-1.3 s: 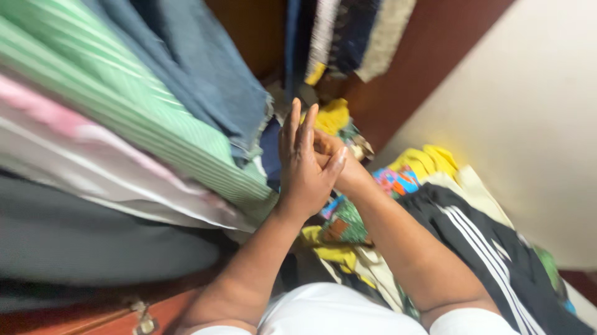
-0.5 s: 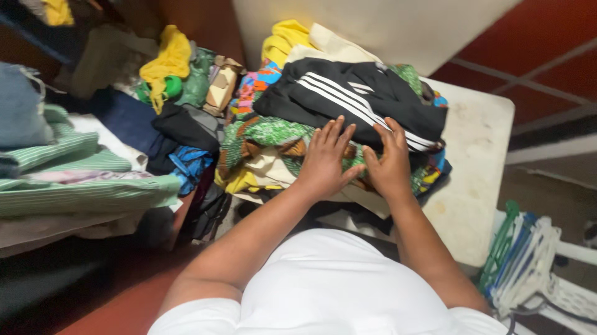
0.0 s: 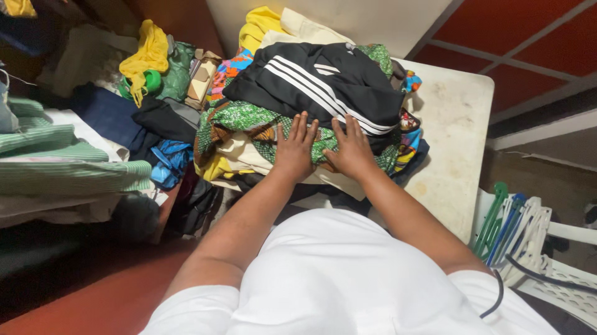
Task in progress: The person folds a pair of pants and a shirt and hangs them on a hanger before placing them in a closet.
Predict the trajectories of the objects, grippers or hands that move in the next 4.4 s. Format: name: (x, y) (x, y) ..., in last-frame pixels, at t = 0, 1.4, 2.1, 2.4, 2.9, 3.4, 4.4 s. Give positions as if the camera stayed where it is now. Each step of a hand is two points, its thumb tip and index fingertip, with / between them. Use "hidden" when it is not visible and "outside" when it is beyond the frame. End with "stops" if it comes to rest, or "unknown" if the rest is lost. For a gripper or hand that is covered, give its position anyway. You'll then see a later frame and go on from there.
black track pants with white stripes: (314, 86) (314, 86) (332, 89) (331, 88) (335, 83) (351, 104) (352, 100)
left hand: (315, 164)/(316, 119) (308, 164)/(313, 123) (319, 163)/(319, 119) (319, 158)/(321, 116) (319, 122)/(308, 101) (320, 98)/(312, 101) (390, 147)/(373, 144)
right hand: (324, 153)/(335, 119) (324, 155)/(333, 118) (342, 131)/(350, 112) (346, 118)/(354, 96) (357, 105)/(359, 100) (382, 165)/(383, 158) (394, 112)/(395, 97)

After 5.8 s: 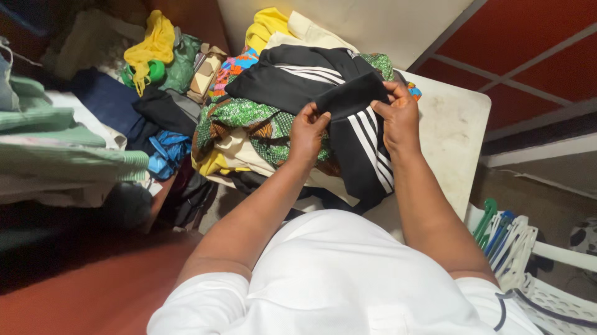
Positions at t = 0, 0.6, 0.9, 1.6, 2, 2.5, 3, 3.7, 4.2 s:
black track pants with white stripes: (331, 102) (338, 105) (335, 104) (350, 111) (350, 113) (356, 116) (375, 136) (407, 187) (444, 237)
left hand: (330, 112)/(328, 108) (329, 122)/(323, 116) (335, 119)/(337, 117) (376, 134)/(376, 125) (417, 164)/(415, 151) (481, 198)/(469, 135) (510, 233)/(515, 213) outside/(492, 331) outside
right hand: (371, 104)/(379, 86) (359, 118)/(363, 114) (358, 122)/(361, 121) (414, 111)/(421, 105) (457, 146)/(440, 106) (507, 172)/(516, 151) (560, 204)/(577, 187) (554, 322)/(573, 334) outside

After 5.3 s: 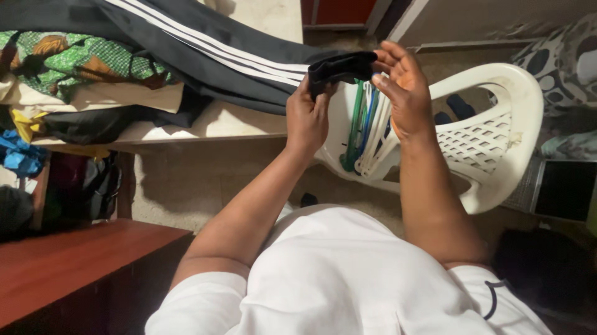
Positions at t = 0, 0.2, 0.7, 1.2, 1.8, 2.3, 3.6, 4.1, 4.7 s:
black track pants with white stripes: (201, 48) (189, 46) (142, 11) (153, 32) (203, 55) stops
white plastic hanger: hidden hidden hidden (396, 119) (396, 119) (390, 118) (400, 103) (424, 63) (348, 83)
left hand: (326, 85)/(330, 73) (312, 75)/(317, 68) (267, 59)/(270, 56) (295, 89)/(295, 90) (325, 124)/(320, 96) (357, 158)/(360, 132) (354, 145)/(352, 120) (308, 127)/(309, 93) (300, 126)/(303, 99)
right hand: (376, 79)/(382, 47) (371, 79)/(370, 59) (334, 62)/(332, 55) (341, 113)/(339, 111) (374, 148)/(372, 149) (366, 150)/(374, 155) (382, 132)/(384, 132) (395, 95)/(397, 89) (342, 101)/(340, 99)

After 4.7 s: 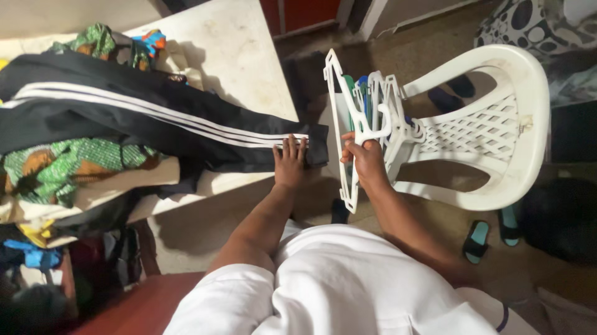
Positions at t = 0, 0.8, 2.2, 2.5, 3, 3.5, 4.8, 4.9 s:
black track pants with white stripes: (131, 110) (128, 103) (88, 108) (102, 111) (101, 112) (92, 113) (88, 119) (94, 118)
white plastic hanger: (353, 128) (355, 136) (300, 124) (288, 124) (265, 121) (245, 103) (198, 108) (196, 107)
left hand: (306, 164)/(302, 137) (294, 136)/(290, 131) (296, 134)/(288, 117) (286, 135)/(286, 118) (261, 122)/(270, 120) (240, 106)/(250, 130) (203, 93)/(213, 105) (199, 91)/(206, 102)
right hand: (348, 142)/(345, 139) (349, 145)/(347, 139) (291, 133)/(295, 97) (279, 122)/(287, 95) (273, 128)/(267, 109) (245, 129)/(240, 116) (273, 92)/(285, 60) (293, 82)/(310, 47)

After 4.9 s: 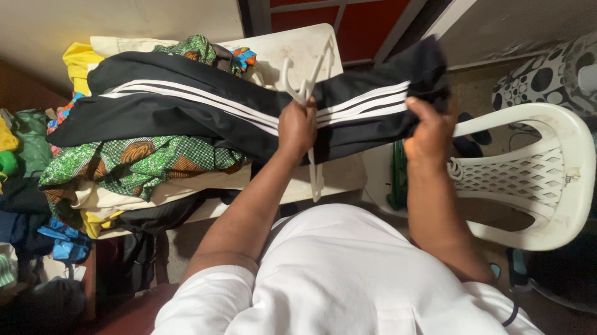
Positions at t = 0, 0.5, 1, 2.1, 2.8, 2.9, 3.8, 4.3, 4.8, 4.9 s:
black track pants with white stripes: (219, 107) (237, 97) (213, 100) (186, 93) (267, 91) (278, 90) (207, 92) (202, 81) (230, 79) (242, 78)
white plastic hanger: (311, 110) (287, 82) (285, 97) (258, 78) (255, 70) (252, 69) (264, 75) (239, 62) stops
left hand: (311, 97)/(309, 108) (286, 74)/(285, 80) (287, 88)/(285, 93) (262, 78)/(264, 86) (258, 70)/(256, 79) (257, 66)/(255, 76) (269, 70)/(266, 72) (243, 64)/(245, 78) (239, 63)/(242, 65) (240, 62)/(243, 65)
right hand: (411, 100)/(430, 73) (435, 119)/(454, 103) (368, 132)/(380, 115) (303, 103)/(292, 86) (388, 63)/(373, 49) (407, 58)/(390, 48) (322, 76)/(318, 66) (290, 67)/(280, 48) (312, 70)/(304, 49) (326, 68)/(317, 47)

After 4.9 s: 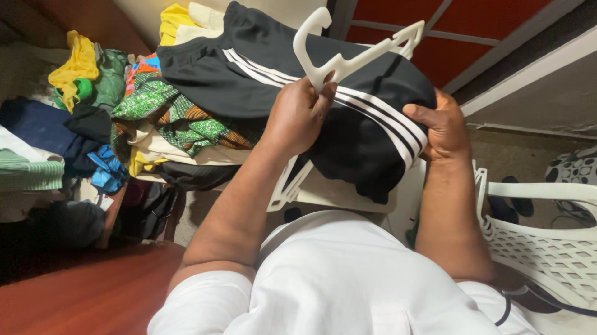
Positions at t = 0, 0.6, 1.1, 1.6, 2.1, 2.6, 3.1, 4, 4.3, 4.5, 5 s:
black track pants with white stripes: (322, 93) (383, 124) (498, 213) (497, 263) (423, 239) (446, 318) outside outside outside outside outside
white plastic hanger: (331, 80) (406, 106) (501, 180) (507, 227) (435, 201) (489, 262) (535, 333) (516, 331) (493, 312) (521, 314) (518, 332)
left hand: (334, 83)/(332, 84) (413, 112)/(407, 109) (509, 190)/(497, 177) (526, 257)/(514, 240) (388, 258)/(387, 236) (383, 316)/(377, 297) outside outside outside outside outside/(434, 326)
right hand: (408, 107)/(402, 84) (443, 127)/(443, 108) (533, 160)/(572, 133) (548, 209)/(565, 210) (494, 210)/(506, 220) (544, 301)/(559, 312) outside outside outside outside outside

